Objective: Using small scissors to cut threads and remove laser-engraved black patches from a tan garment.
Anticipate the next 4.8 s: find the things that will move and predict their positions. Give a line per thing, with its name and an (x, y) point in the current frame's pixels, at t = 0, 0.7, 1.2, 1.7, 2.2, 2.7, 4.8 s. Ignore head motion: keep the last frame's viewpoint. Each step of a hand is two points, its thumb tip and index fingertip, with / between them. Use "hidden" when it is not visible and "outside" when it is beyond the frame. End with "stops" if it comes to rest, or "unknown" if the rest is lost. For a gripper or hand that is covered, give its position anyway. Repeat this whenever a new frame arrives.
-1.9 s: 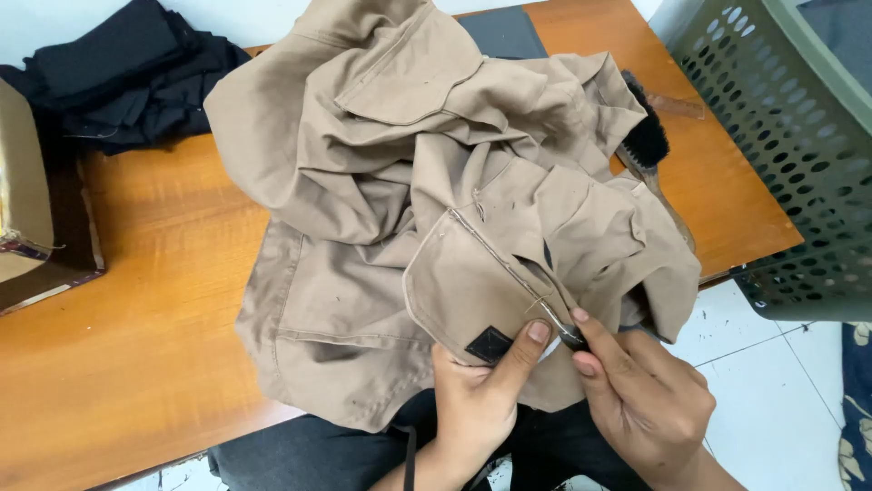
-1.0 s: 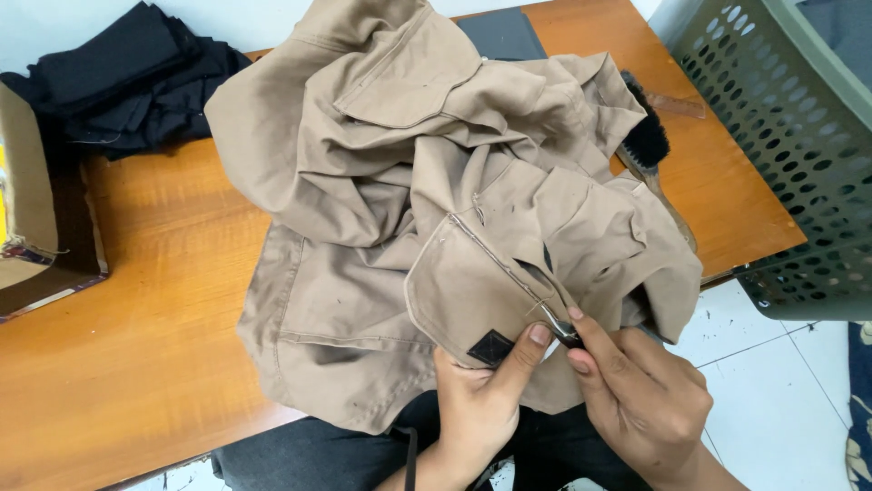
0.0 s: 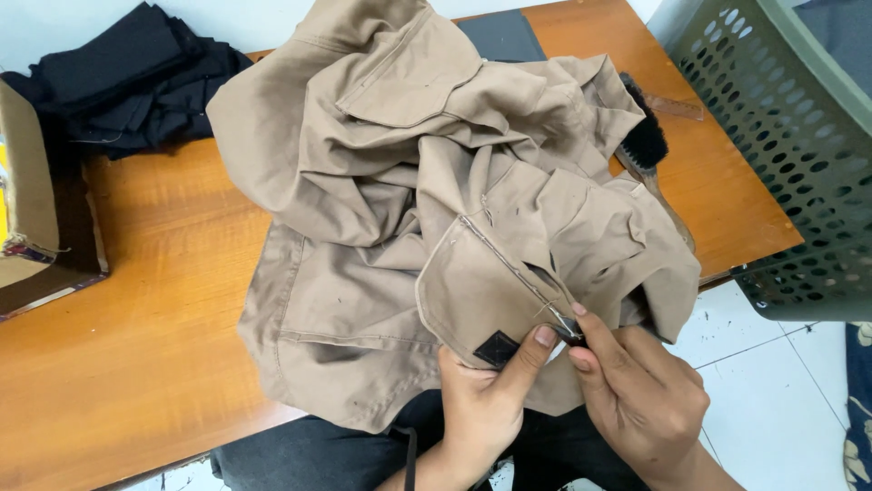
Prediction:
left hand: (549, 328)/(549, 315) (549, 327)/(548, 315) (548, 328)/(550, 318) (550, 326)/(550, 324) (550, 329)/(552, 316) (560, 333)/(558, 316) (534, 311)/(525, 298)
right hand: (580, 348)/(582, 311) (584, 352)/(587, 319) (579, 349)/(581, 315) (584, 349)/(587, 312) (579, 345)/(581, 308) (578, 347)/(587, 305) (731, 322)/(790, 366)

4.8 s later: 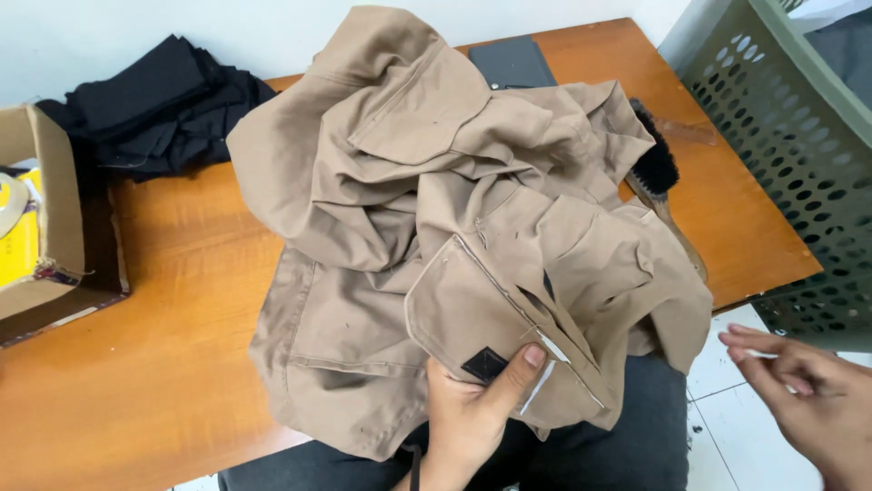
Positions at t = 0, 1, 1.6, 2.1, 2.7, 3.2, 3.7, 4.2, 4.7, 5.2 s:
small black thread snips: hidden (712, 363) (725, 379) (673, 339) (684, 345) (613, 315) (584, 316) (583, 321) (589, 318) (590, 318)
left hand: (536, 347)/(529, 331) (547, 358)/(533, 377) (549, 362)/(535, 375) (551, 361)/(535, 361) (549, 360)/(535, 376) (559, 373)/(538, 367) (559, 373)/(537, 378) (558, 371)/(536, 373) (560, 372)/(541, 369) (562, 372)/(536, 379)
right hand: (742, 356)/(804, 405) (617, 378)/(683, 382) (632, 370)/(681, 395) (571, 328)/(644, 361) (664, 359)/(644, 359) (608, 340)/(567, 301) (585, 332)/(561, 299) (584, 338)/(562, 302) (579, 335)/(558, 310) (575, 331)/(561, 318)

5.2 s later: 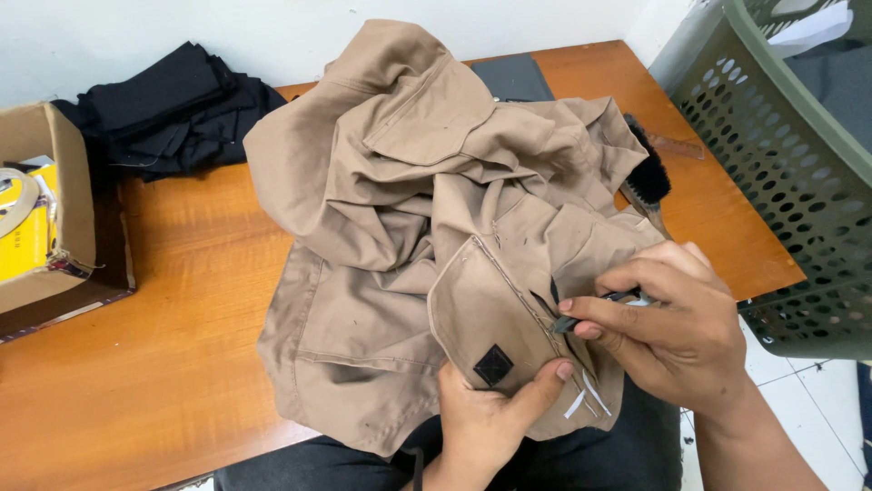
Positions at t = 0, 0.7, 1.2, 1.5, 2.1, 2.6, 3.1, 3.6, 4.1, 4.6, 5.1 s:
tan garment with black patches: (478, 252) (480, 254) (480, 254) (480, 256) (486, 265) (492, 266) (482, 262) (486, 259) stops
small black thread snips: (594, 311) (620, 318) (611, 383) (698, 415) (688, 349) (660, 379) (652, 365) (686, 367) (708, 330) (611, 337) (586, 330)
left hand: (566, 365)/(542, 372) (564, 361)/(533, 385) (496, 335)/(526, 334) (478, 336)/(496, 339) (508, 344)/(524, 339) (564, 360)/(558, 348) (553, 366)/(520, 399) (569, 373)/(525, 409) (558, 375)/(509, 407) (547, 353)/(537, 340) (545, 351)/(543, 329)
right hand: (580, 322)/(566, 311) (598, 361)/(581, 322) (557, 398)/(579, 347) (651, 409)/(630, 405) (620, 310)/(609, 314) (580, 350)/(590, 325) (595, 333)/(592, 351) (620, 324)/(610, 340) (634, 299)/(632, 300) (621, 350)/(596, 317) (596, 334)/(586, 309)

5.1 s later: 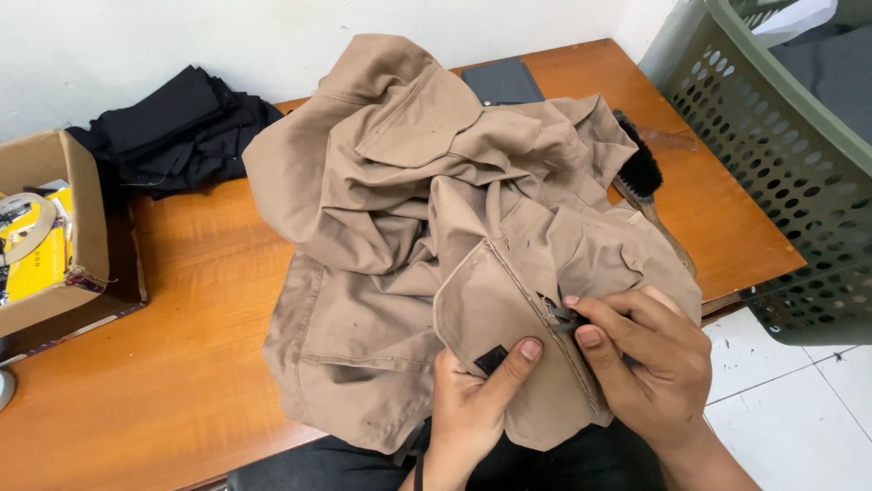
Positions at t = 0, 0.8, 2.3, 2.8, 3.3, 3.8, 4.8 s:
small black thread snips: (572, 321) (565, 326) (737, 414) (666, 400) (688, 393) (681, 393) (722, 405)
left hand: (532, 343)/(533, 322) (540, 345)/(536, 342) (444, 315)/(432, 283) (452, 312)/(441, 284) (452, 312)/(443, 281) (462, 326)/(395, 298) (577, 375)/(574, 385)
right hand: (581, 324)/(572, 301) (573, 325)/(566, 312) (646, 374)/(685, 414) (577, 388)/(642, 411) (623, 428)/(662, 407) (594, 373)/(656, 401) (721, 424)/(687, 426)

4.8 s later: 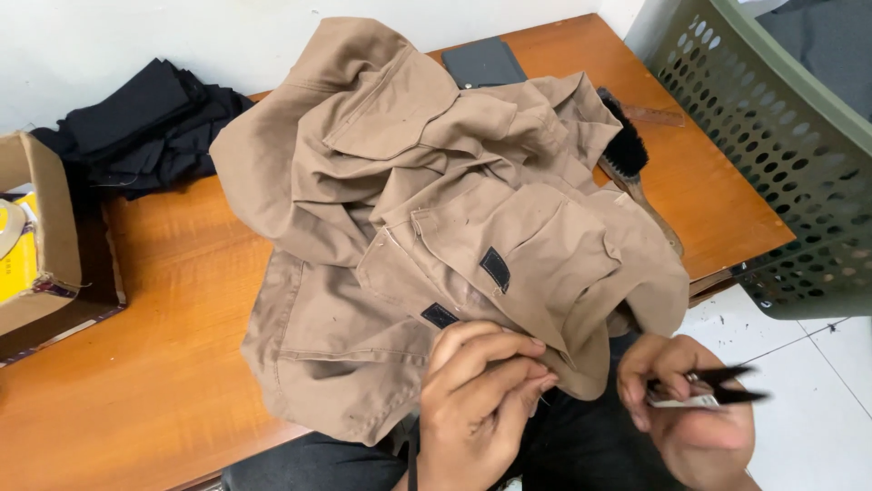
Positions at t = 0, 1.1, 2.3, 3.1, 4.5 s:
tan garment with black patches: (446, 240) (445, 243) (458, 242) (472, 239) (459, 239)
small black thread snips: (702, 389) (679, 346) (622, 425) (703, 322) (653, 303)
left hand: (550, 365)/(548, 375) (493, 341)/(406, 302) (420, 346)/(433, 302) (495, 359)/(487, 344) (454, 353)/(452, 340)
right hand: (698, 408)/(668, 410) (621, 334)/(604, 337) (554, 416)/(540, 366) (655, 291)/(655, 304) (622, 282)/(619, 298)

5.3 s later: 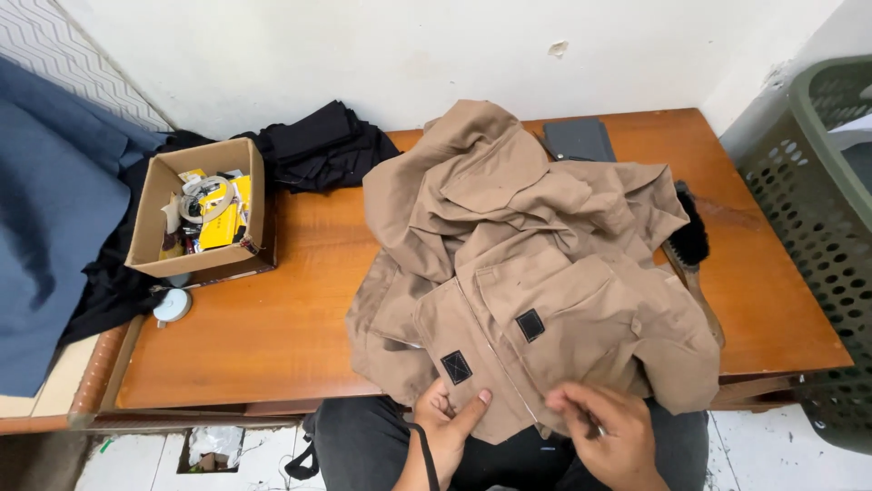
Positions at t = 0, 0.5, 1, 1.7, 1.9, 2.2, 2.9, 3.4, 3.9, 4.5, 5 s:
tan garment with black patches: (529, 280) (539, 270) (539, 263) (542, 268) (540, 269) (540, 270) (538, 263) stops
small black thread snips: (594, 426) (657, 429) (612, 362) (613, 392) (626, 393) (647, 394) (603, 421) (602, 419) (600, 415) (617, 400) (628, 437)
left hand: (484, 388)/(481, 371) (526, 367)/(504, 358) (544, 348)/(540, 363) (576, 382)/(572, 409) (580, 389)/(581, 384) (570, 384)/(566, 391) (572, 380)/(573, 398) (568, 382)/(571, 399) (572, 388)/(571, 400) (557, 380)/(569, 405) (549, 387)/(558, 392)
right hand: (558, 395)/(557, 397) (605, 404)/(605, 390) (564, 344)/(565, 327) (610, 386)/(592, 377) (600, 371)/(599, 387) (642, 401)/(613, 392) (594, 404)/(573, 412) (591, 405)/(574, 417) (597, 408)/(582, 419) (575, 388)/(585, 364) (588, 423)/(595, 409)

